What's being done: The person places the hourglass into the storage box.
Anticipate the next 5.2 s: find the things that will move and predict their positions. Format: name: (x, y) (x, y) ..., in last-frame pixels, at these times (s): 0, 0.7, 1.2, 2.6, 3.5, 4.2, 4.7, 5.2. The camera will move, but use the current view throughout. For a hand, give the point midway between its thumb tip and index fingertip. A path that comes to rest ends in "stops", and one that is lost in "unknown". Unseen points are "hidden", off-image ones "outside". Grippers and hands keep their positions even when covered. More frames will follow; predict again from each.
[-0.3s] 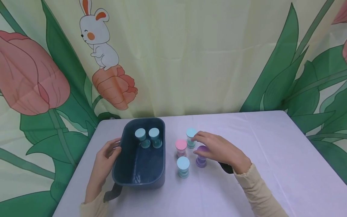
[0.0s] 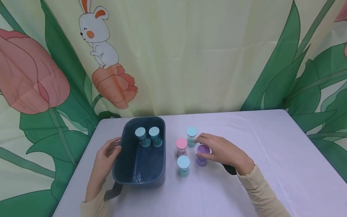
purple hourglass: (202, 156) (203, 157) (202, 157) (199, 145) (194, 136) (186, 131) (174, 130) (167, 131)
right hand: (198, 150) (201, 155) (201, 155) (200, 143) (195, 133) (187, 129) (175, 127) (166, 127)

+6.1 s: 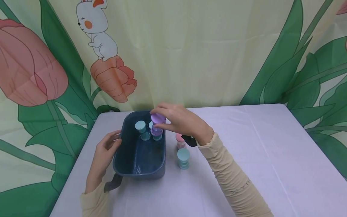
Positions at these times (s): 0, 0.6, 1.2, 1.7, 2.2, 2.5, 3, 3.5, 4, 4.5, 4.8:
purple hourglass: (157, 125) (153, 130) (152, 137) (152, 138) (153, 142) stops
right hand: (156, 123) (150, 129) (148, 135) (148, 138) (149, 141) (151, 142) (152, 142) (152, 141) (153, 138) (161, 134) (168, 131)

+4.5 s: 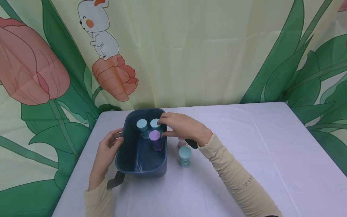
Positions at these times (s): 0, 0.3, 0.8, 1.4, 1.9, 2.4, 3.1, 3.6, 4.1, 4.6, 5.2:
light blue hourglass: (192, 127) (192, 127) (192, 127) (192, 127) (192, 127) (194, 129) (192, 127) (193, 124) (190, 123) (191, 119) (186, 118)
right hand: (163, 132) (169, 130) (180, 127) (190, 126) (193, 127) (192, 127) (192, 124) (191, 122) (190, 119) (188, 116) (184, 113)

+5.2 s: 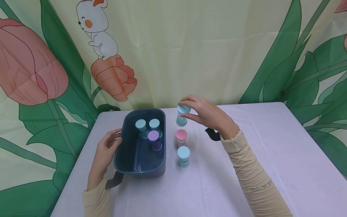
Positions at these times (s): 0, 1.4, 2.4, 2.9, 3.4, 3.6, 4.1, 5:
light blue hourglass: (183, 115) (164, 117) (150, 123) (146, 126) (141, 128) (140, 129) (139, 131) (140, 135)
right hand: (182, 112) (163, 114) (147, 121) (142, 123) (137, 126) (135, 127) (133, 128) (133, 133)

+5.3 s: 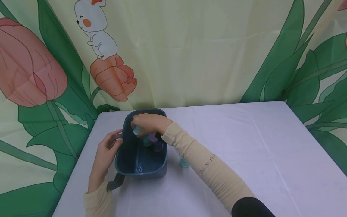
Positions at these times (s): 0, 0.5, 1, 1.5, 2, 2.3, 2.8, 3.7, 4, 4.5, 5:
right hand: (137, 134) (137, 137) (137, 139) (136, 137) (136, 134) (139, 133) (149, 133) (170, 134) (176, 135) (181, 137) (182, 139)

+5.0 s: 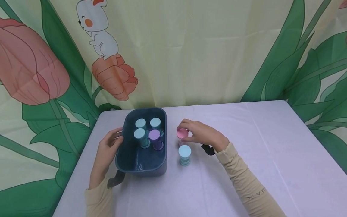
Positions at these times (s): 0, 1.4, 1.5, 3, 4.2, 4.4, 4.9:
pink hourglass: (182, 137) (184, 129) (183, 128) (173, 121) (153, 129) (149, 131) (141, 135)
right hand: (182, 138) (180, 128) (179, 127) (169, 117) (150, 124) (147, 126) (141, 131)

